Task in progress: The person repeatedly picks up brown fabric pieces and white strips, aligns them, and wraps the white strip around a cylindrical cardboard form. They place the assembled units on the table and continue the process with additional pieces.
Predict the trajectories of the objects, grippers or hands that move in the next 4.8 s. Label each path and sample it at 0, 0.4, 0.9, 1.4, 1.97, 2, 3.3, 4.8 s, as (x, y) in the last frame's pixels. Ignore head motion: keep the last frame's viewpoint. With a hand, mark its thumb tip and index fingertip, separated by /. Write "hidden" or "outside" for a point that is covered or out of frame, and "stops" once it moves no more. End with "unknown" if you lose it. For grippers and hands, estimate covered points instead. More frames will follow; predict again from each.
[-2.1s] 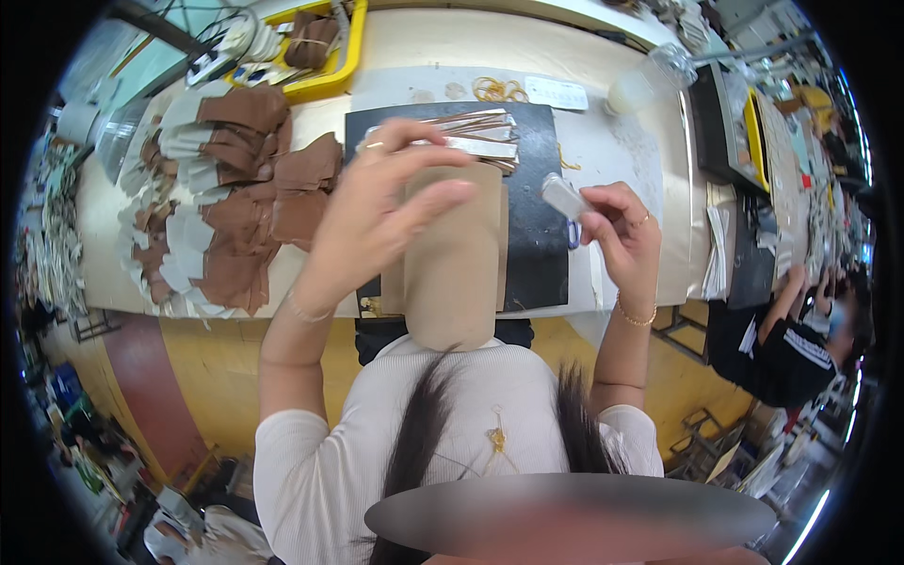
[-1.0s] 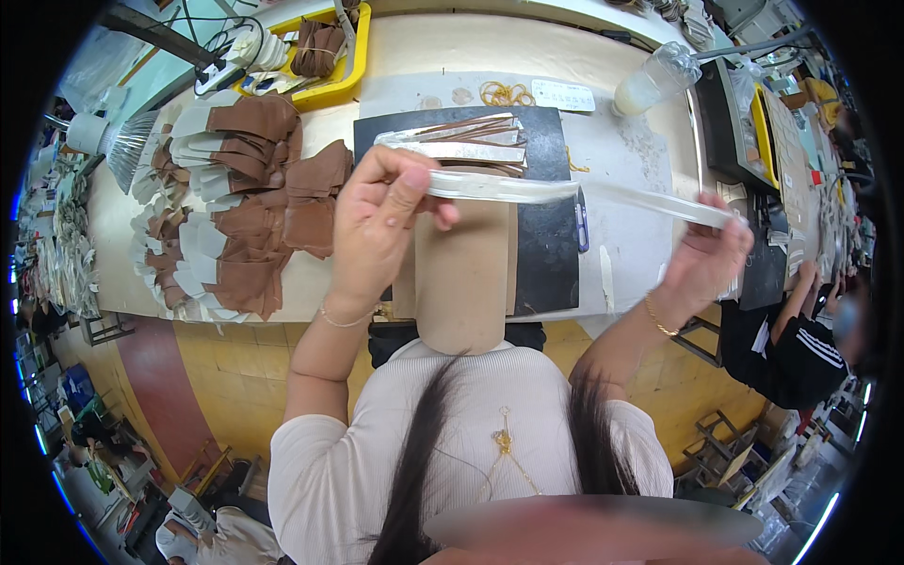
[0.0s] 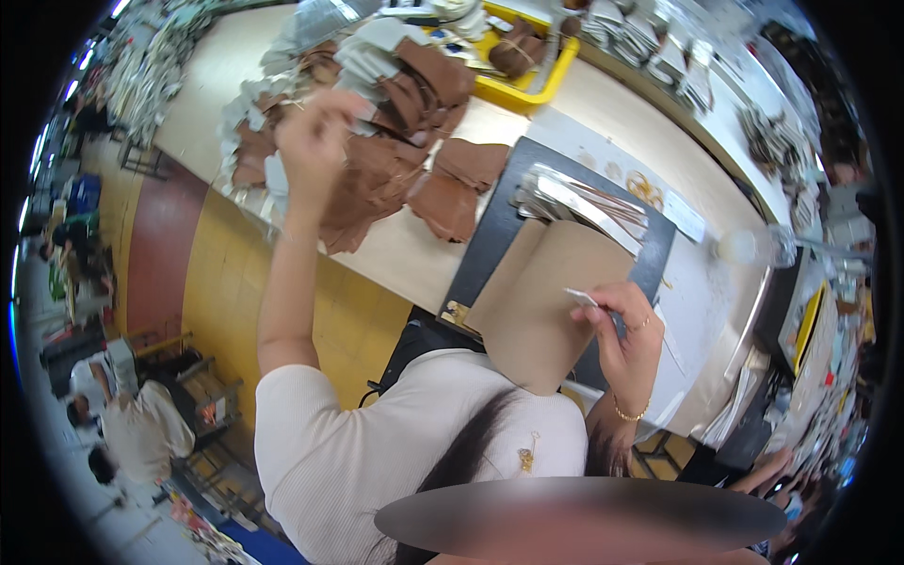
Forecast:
white adhesive strip: (583, 298) (527, 280) (529, 282) (536, 282) (646, 309) (665, 313) (572, 316) (565, 308)
brown fabric strip with grey tip: hidden hidden hidden (290, 67) (443, 194) (483, 223) (576, 306) (557, 315)
left hand: (338, 117)/(356, 114) (307, 84)/(287, 77) (307, 77)/(291, 71) (282, 58)/(288, 54) (374, 170)/(392, 160) (431, 207)/(451, 198) (529, 278)/(539, 268) (526, 281)/(530, 260)
right hand: (585, 308)/(588, 297) (544, 295)/(545, 281) (546, 295)/(546, 282) (550, 293)/(553, 283) (650, 310)/(653, 296) (670, 313)/(673, 299) (599, 327)/(600, 328) (585, 315)/(590, 319)

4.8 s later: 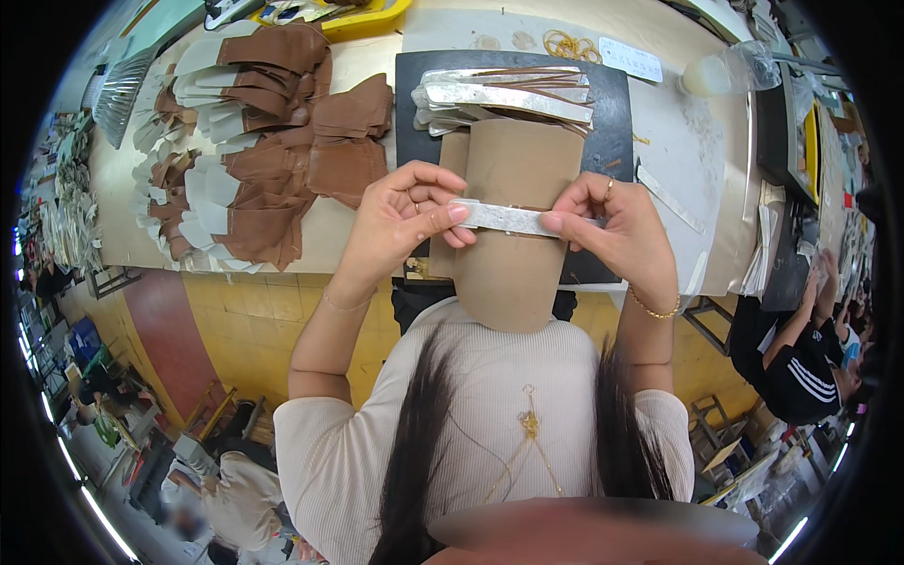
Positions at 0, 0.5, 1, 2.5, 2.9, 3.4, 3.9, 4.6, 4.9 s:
white adhesive strip: (520, 220) (521, 222) (514, 223) (534, 213) (500, 223) (531, 217) (534, 124) hidden hidden
white adhesive strip: (668, 199) (668, 199) (668, 199) (668, 199) (668, 199) (668, 199) (668, 199) (652, 181) (686, 176)
brown fabric strip with grey tip: (514, 233) (518, 234) (511, 236) (533, 204) (499, 234) (529, 229) (534, 137) hidden hidden
left hand: (462, 211)/(457, 183) (462, 204)/(444, 177) (433, 207)/(418, 174) (421, 233)/(399, 191) (435, 226)/(413, 188) (426, 219)/(418, 184) (403, 126)/(404, 106) (294, 139)/(283, 123) (154, 242)/(144, 243)
right hand: (547, 221)/(558, 220) (544, 221)/(566, 219) (582, 238)/(587, 227) (443, 330)/(442, 242) (542, 302)/(548, 218) (703, 246)/(659, 183) (638, 134)/(642, 101) (663, 193)/(669, 185) (686, 179)/(689, 177)

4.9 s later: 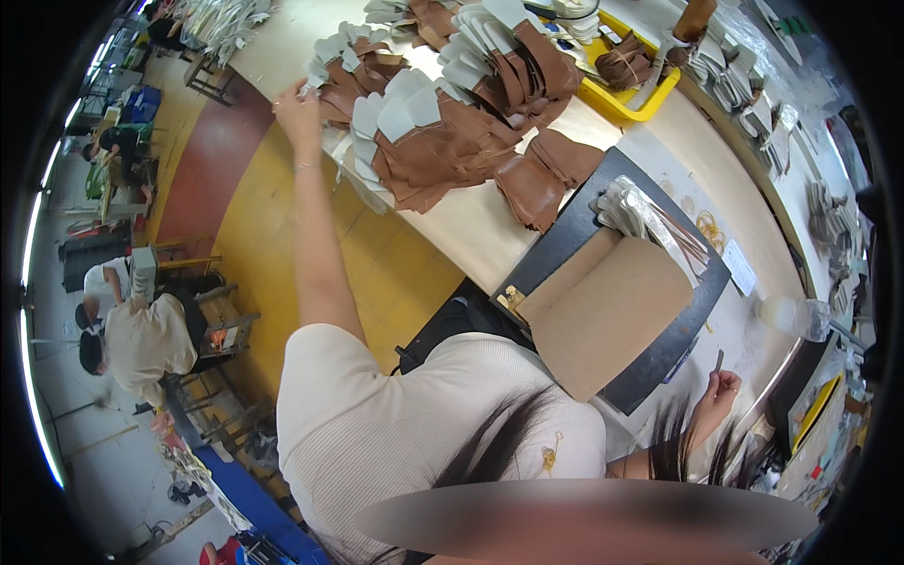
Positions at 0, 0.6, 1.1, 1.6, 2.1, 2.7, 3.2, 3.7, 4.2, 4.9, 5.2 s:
white adhesive strip: (716, 373) (717, 370) (713, 375) (730, 355) (688, 353) (610, 320) (607, 318) (607, 317) (607, 319) (609, 334) (592, 331)
brown fabric strip with grey tip: hidden (363, 70) (319, 52) (619, 321) (610, 327) (602, 317) (608, 314) (609, 315) (597, 326) stops
left hand: (313, 87)/(304, 79) (367, 66)/(358, 68) (281, 44)/(282, 45) (591, 293)/(611, 253) (580, 272)/(589, 269) (585, 290)/(597, 279) (587, 290)/(596, 281) (583, 279)/(588, 272) (583, 282)/(590, 275) (559, 262)/(566, 232) (552, 265)/(557, 236)
right hand: (715, 375)/(718, 375) (717, 374)/(720, 375) (721, 367)/(722, 369) (726, 363)/(731, 360) (691, 363)/(692, 355) (615, 321)/(617, 328) (613, 333)/(618, 335) (624, 333)/(624, 350) (622, 335)/(630, 353) (635, 373)/(637, 385) (633, 360)/(628, 373)

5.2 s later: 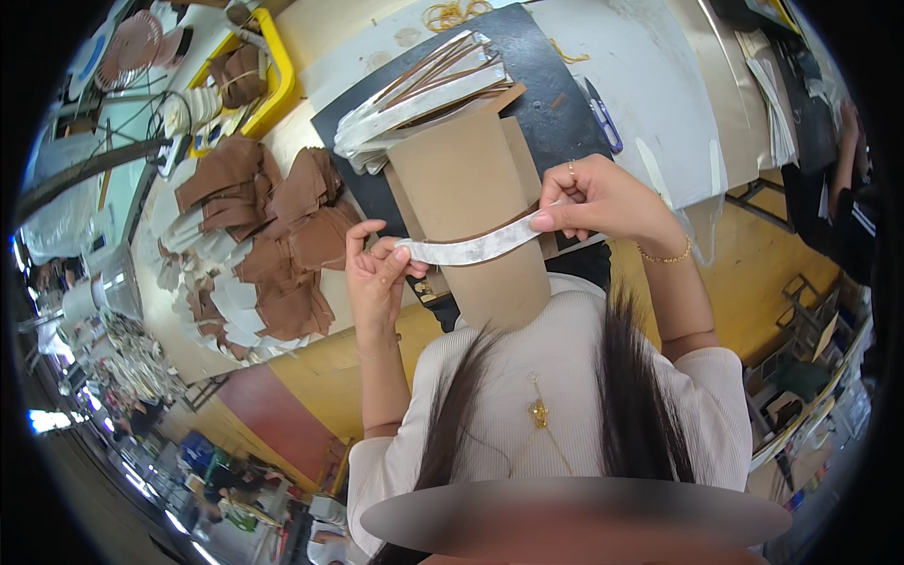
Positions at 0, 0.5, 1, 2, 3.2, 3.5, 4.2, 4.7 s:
white adhesive strip: (477, 250) (472, 256) (467, 237) (481, 236) (432, 116) (410, 107) hidden hidden
brown fabric strip with grey tip: (475, 239) (470, 246) (464, 227) (477, 227) (430, 112) (408, 99) hidden hidden
yellow rubber band: hidden hidden hidden hidden hidden hidden (465, 8) outside
left hand: (402, 248)/(380, 223) (410, 243)/(387, 215) (401, 262)/(377, 235) (404, 252)/(399, 228) (364, 150)/(350, 137) (341, 138)/(325, 131) (447, 131)/(426, 66) (453, 126)/(439, 83)
right hand: (533, 223)/(556, 224) (506, 222)/(539, 223) (516, 223)/(519, 191) (562, 189)/(536, 153) (508, 92)/(504, 79) (483, 75)/(486, 64) outside outside

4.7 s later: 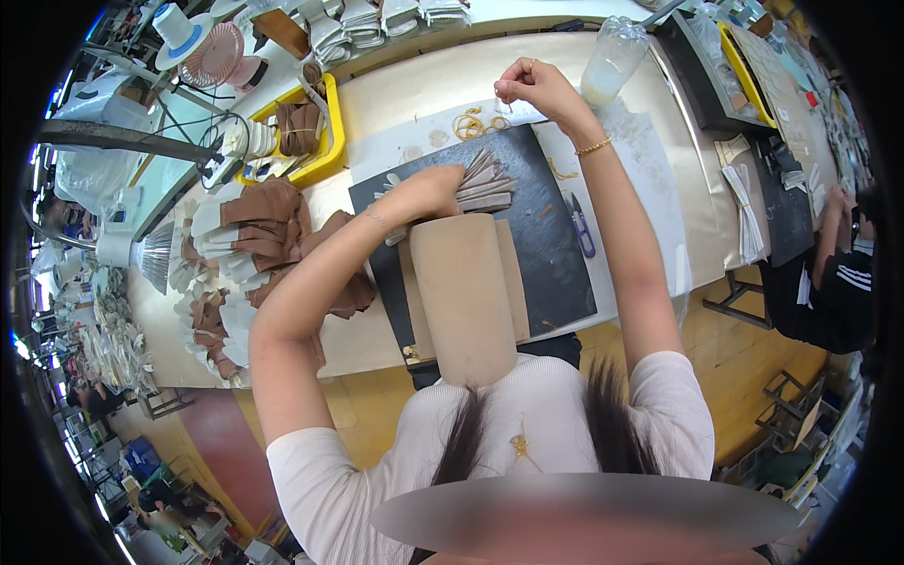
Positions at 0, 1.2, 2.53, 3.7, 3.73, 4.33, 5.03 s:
stack of brown-and-white strips: (449, 191) (399, 89) (683, 219) hidden hidden hidden hidden
bundle of white strips: (743, 208) (743, 208) (743, 208) (743, 208) (743, 208) (738, 193) (556, 137)
yellow rubber band: (506, 103) (400, 118) (687, 209) hidden hidden hidden hidden
left hand: (460, 220)/(456, 182) (429, 87)/(450, 54) (562, 207)/(567, 111) (543, 226)/(551, 183) (542, 224)/(550, 181) (539, 220)/(546, 180) (525, 107)/(537, 98)
right hand: (498, 85)/(503, 86) (453, 214)/(428, 155) (709, 209)/(712, 169) (769, 131)/(769, 126) (768, 143)/(769, 137) (728, 207)/(741, 198) (540, 175)/(566, 110)

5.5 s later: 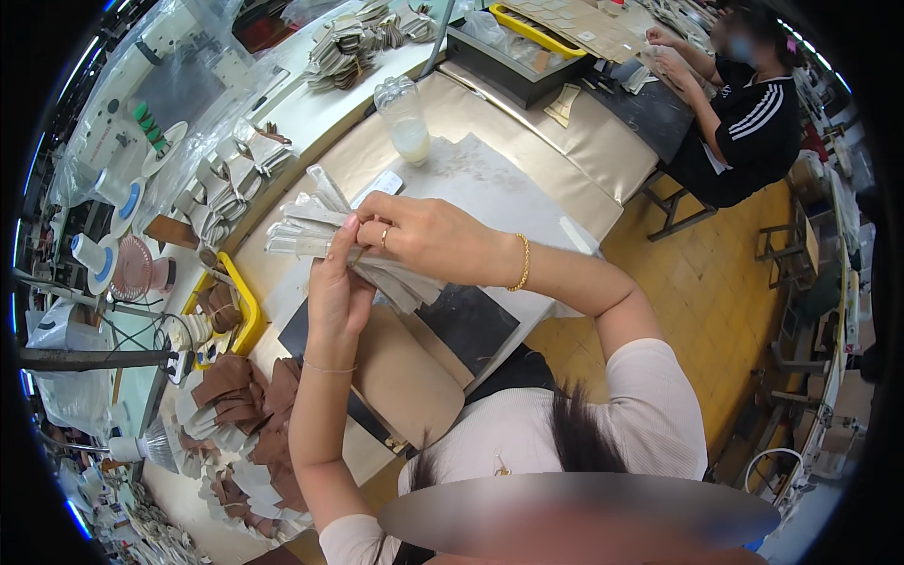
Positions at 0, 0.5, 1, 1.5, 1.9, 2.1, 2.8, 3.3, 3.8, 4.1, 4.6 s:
bundle of white strips: (346, 243) (250, 246) (317, 244) (344, 236) (333, 239) (351, 233) (343, 243) (405, 203) (488, 200) stops
yellow rubber band: (356, 251) (406, 246) (420, 210) stops
white adhesive strip: hidden hidden hidden (364, 199) (464, 170) (433, 218) (346, 203) hidden hidden hidden hidden
left hand: (345, 221)/(360, 210) (203, 237)/(215, 219) (308, 223)/(314, 208) (359, 231)/(347, 209) (335, 217)/(335, 196) (345, 212)/(360, 194) (353, 233)/(361, 201) (410, 255)/(384, 214) (360, 286)/(325, 246) (311, 313)/(276, 277) (206, 435)/(183, 417)
right hand: (380, 248)/(374, 236) (415, 261)/(416, 253) (410, 197)/(406, 186) (362, 206)/(368, 199) (451, 158)/(451, 140) (414, 196)/(415, 182) (361, 244)/(372, 200) (429, 238)/(415, 196) (507, 231)/(481, 177) (495, 197)/(488, 183) (498, 191)/(497, 188)

